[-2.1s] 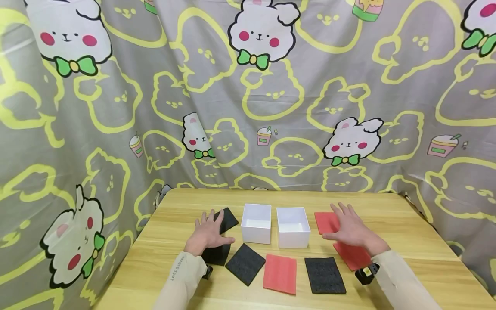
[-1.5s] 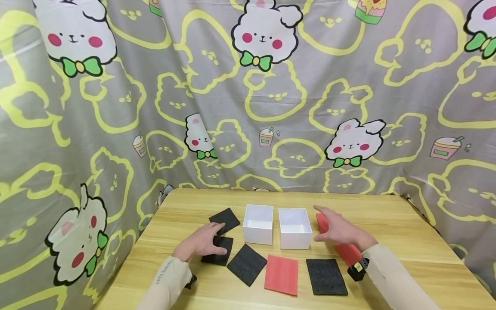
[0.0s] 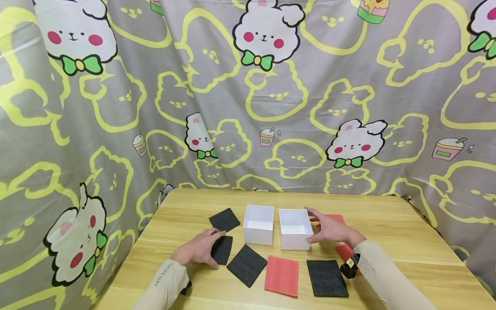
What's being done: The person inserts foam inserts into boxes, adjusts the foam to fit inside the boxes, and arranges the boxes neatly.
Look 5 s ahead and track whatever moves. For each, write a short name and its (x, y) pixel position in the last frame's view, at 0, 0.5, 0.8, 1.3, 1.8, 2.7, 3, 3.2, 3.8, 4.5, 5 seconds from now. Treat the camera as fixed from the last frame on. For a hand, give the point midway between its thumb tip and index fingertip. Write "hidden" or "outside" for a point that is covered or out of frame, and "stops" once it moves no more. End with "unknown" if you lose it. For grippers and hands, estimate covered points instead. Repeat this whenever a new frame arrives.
black foam square: (219, 250) (219, 250) (220, 250) (218, 240) (220, 226) (262, 213) (276, 215) (280, 216) (292, 220) (298, 221) (299, 222)
left hand: (222, 251) (222, 252) (223, 251) (218, 242) (221, 226) (263, 214) (276, 215) (281, 217) (292, 221) (299, 223) (300, 223)

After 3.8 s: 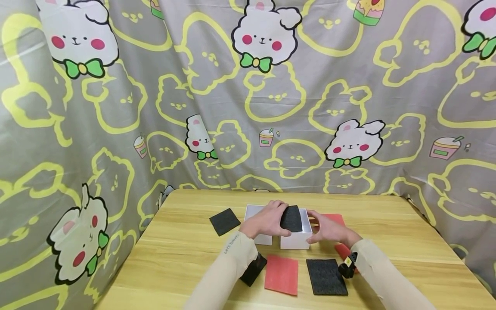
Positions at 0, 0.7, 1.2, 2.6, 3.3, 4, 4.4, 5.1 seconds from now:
black foam square: (291, 219) (298, 220) (298, 221) (299, 221) (300, 222) (301, 222) (296, 222) (295, 222)
left hand: (291, 220) (298, 222) (300, 223) (305, 222) (305, 221) (305, 222) (294, 222) (289, 223)

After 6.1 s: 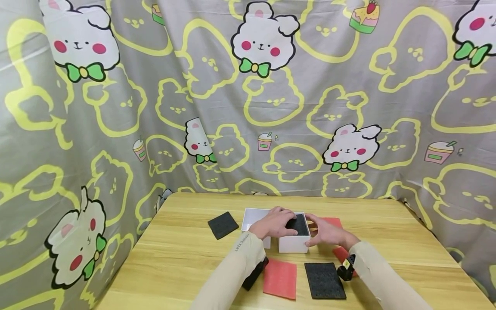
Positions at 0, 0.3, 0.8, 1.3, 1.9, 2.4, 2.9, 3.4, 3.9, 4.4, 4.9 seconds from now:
black foam square: (223, 226) (223, 226) (223, 226) (223, 226) (223, 226) (223, 226) (226, 222) (227, 223) (228, 224) (229, 220) (228, 212)
left hand: (299, 227) (300, 227) (286, 221) (251, 212) (228, 217) (224, 222) (224, 223) (227, 226) (229, 226) (228, 222) (227, 213)

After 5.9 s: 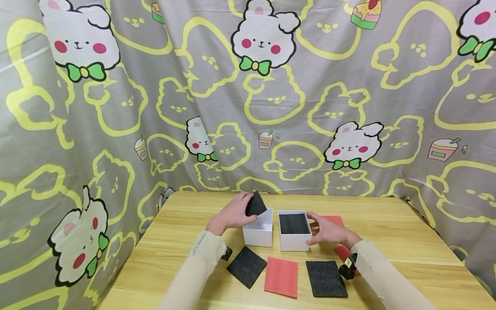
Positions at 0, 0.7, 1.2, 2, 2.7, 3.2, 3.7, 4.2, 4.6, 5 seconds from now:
black foam square: (255, 206) (278, 212) (289, 216) (297, 221) stops
left hand: (256, 206) (279, 213) (290, 217) (298, 222) (301, 224) (301, 223) (301, 224) (296, 223) (296, 224) (290, 223)

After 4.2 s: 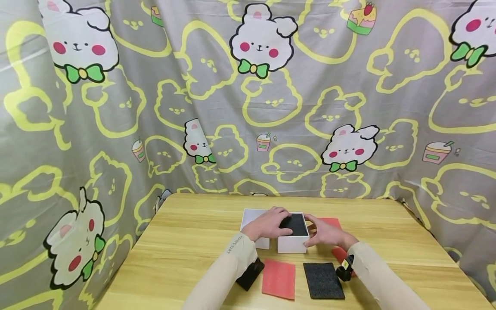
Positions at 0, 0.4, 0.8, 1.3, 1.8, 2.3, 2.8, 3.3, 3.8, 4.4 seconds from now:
left hand: (293, 225) (293, 226) (288, 225) (284, 228) (282, 231) (283, 234) (292, 233) (298, 232) (300, 232) (292, 233)

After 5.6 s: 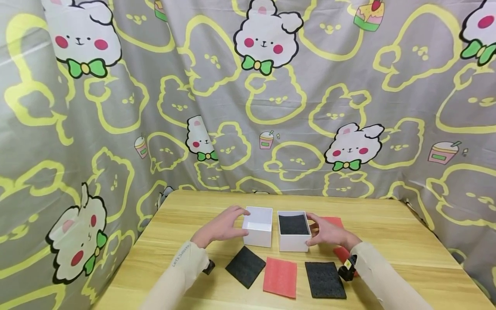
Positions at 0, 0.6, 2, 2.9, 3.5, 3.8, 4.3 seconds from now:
black foam square: (245, 267) (245, 267) (247, 266) (251, 266) (253, 268) (252, 268) (254, 250)
left hand: (249, 225) (238, 254) (242, 266) (250, 269) (252, 270) (252, 268) (255, 252)

